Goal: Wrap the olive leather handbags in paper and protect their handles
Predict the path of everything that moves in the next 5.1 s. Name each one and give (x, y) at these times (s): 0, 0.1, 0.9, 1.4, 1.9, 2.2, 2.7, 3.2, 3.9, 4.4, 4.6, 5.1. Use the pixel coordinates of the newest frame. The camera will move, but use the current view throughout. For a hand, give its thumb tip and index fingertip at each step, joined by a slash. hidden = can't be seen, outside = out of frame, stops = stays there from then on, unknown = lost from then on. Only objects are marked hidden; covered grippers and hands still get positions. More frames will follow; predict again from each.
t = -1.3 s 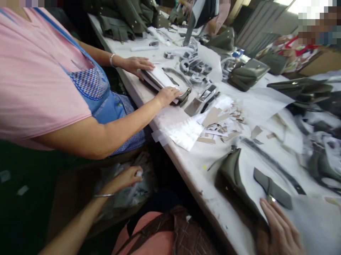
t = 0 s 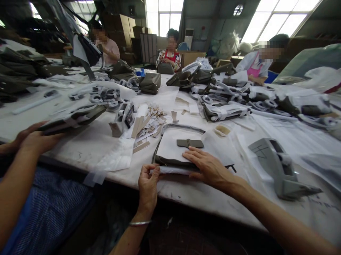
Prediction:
left hand: (158, 166)/(155, 168) (161, 169)/(158, 169) (165, 170)/(164, 161) (184, 164)/(186, 164) (187, 166)/(190, 167) (188, 166)/(191, 162) (190, 174)/(197, 166) (190, 172)/(196, 164) (189, 166)/(194, 160) (190, 164)/(194, 158) (190, 162)/(194, 158) (188, 165)/(194, 157)
right hand: (191, 174)/(181, 156) (192, 170)/(182, 157) (194, 167)/(182, 158) (198, 167)/(189, 158) (208, 168)/(196, 161) (205, 166)/(196, 161) (209, 171)/(196, 164) (207, 168)/(195, 162) (198, 170)/(194, 158) (200, 166)/(195, 158) (202, 166)/(195, 154) (201, 163)/(197, 164)

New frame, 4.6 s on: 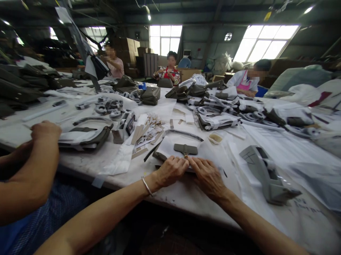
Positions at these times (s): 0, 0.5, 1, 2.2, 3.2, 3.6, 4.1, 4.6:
olive leather handbag with white paper cover: (185, 154) (184, 155) (183, 157) (184, 156) (182, 158) stops
long white paper strip: hidden hidden (229, 164) (236, 167) (238, 164) (200, 179) (187, 157) (192, 160)
left hand: (184, 166)/(188, 162) (182, 168)/(188, 161) (180, 172)/(186, 168) (179, 169)/(187, 165) (180, 171)/(188, 168) (182, 174)/(188, 170) (182, 174)/(185, 172) (179, 172)/(187, 166)
right hand: (196, 171)/(189, 158) (194, 167)/(191, 168) (214, 137)/(215, 132) (224, 145)/(224, 148) (236, 164)/(239, 168) (202, 167)/(200, 170) (196, 143)/(199, 145) (196, 146)/(194, 146)

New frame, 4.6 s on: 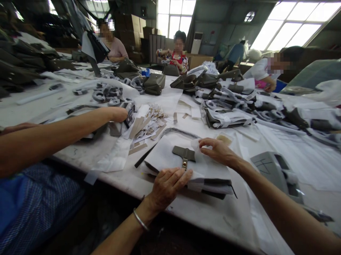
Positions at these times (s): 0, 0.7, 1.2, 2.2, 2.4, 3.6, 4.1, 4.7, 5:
olive leather handbag with white paper cover: (183, 163) (167, 178) (164, 181) (163, 179) (163, 176) (168, 175) (178, 163) (176, 162) (175, 162)
rolled white paper tube: (205, 188) hidden hidden hidden hidden (182, 193) (195, 189) (171, 184) (160, 182)
long white paper strip: (197, 166) (182, 160) (171, 171) (157, 165) (157, 163) (170, 187) (197, 213) (203, 227) (199, 214)
left hand: (181, 179)/(191, 173) (143, 190)/(151, 182) (141, 199)/(150, 189) (137, 200)/(146, 188) (136, 197)/(143, 184) (147, 189)/(159, 179) (176, 181)/(186, 176) (177, 193)/(188, 183) (185, 202)/(187, 185)
right hand: (202, 148)/(199, 148) (198, 167)/(198, 169) (177, 153)/(185, 134) (158, 152)/(149, 144) (156, 151)/(143, 147) (195, 181)/(195, 181) (198, 213)/(196, 210) (184, 168)/(184, 152) (188, 170)/(189, 155)

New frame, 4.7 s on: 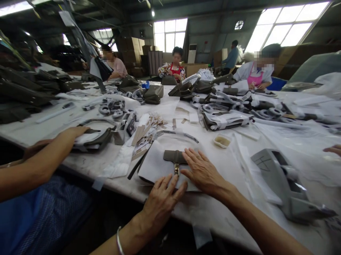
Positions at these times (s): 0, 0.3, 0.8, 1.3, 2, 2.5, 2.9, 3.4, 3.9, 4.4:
rolled white paper tube: (167, 184) (157, 184) (140, 182) stops
long white paper strip: (199, 223) (197, 214) (198, 220) (197, 229) (199, 234) (192, 217) (187, 215) (194, 165) (197, 175) (190, 143)
left hand: (177, 194)/(186, 184) (184, 204)/(186, 187) (190, 165)/(194, 158) (190, 164)/(193, 162) (191, 184)/(194, 173) (180, 178)/(188, 173) (182, 187)/(186, 174) (191, 175)/(192, 169) (194, 178)/(192, 165) (193, 178)/(193, 167)
right hand: (182, 170)/(182, 155) (187, 172)/(188, 158) (190, 171)/(187, 159) (193, 211)/(187, 205) (194, 180)/(191, 182) (200, 182)/(189, 170) (200, 184)/(188, 175) (196, 188)/(190, 176) (185, 155)/(187, 158) (178, 133)/(182, 127)

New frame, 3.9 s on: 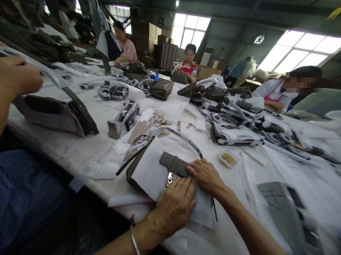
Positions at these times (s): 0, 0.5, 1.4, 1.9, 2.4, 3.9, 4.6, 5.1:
long white paper strip: (198, 195) (194, 154) (200, 168) (198, 180) (198, 187) (197, 208) (198, 200) (197, 188)
left hand: (196, 201)/(196, 184) (196, 201)/(196, 186) (194, 200)/(197, 191) (191, 195)/(193, 182) (188, 194)/(192, 197) (193, 214)/(194, 212) (188, 212)/(190, 214) (187, 214)/(187, 213)
right hand: (188, 168)/(189, 171) (184, 140)/(189, 134) (203, 146)/(200, 149) (196, 198)/(188, 196) (208, 190)/(205, 191) (209, 240)/(196, 237) (203, 230)/(194, 232) (195, 192)/(201, 205)

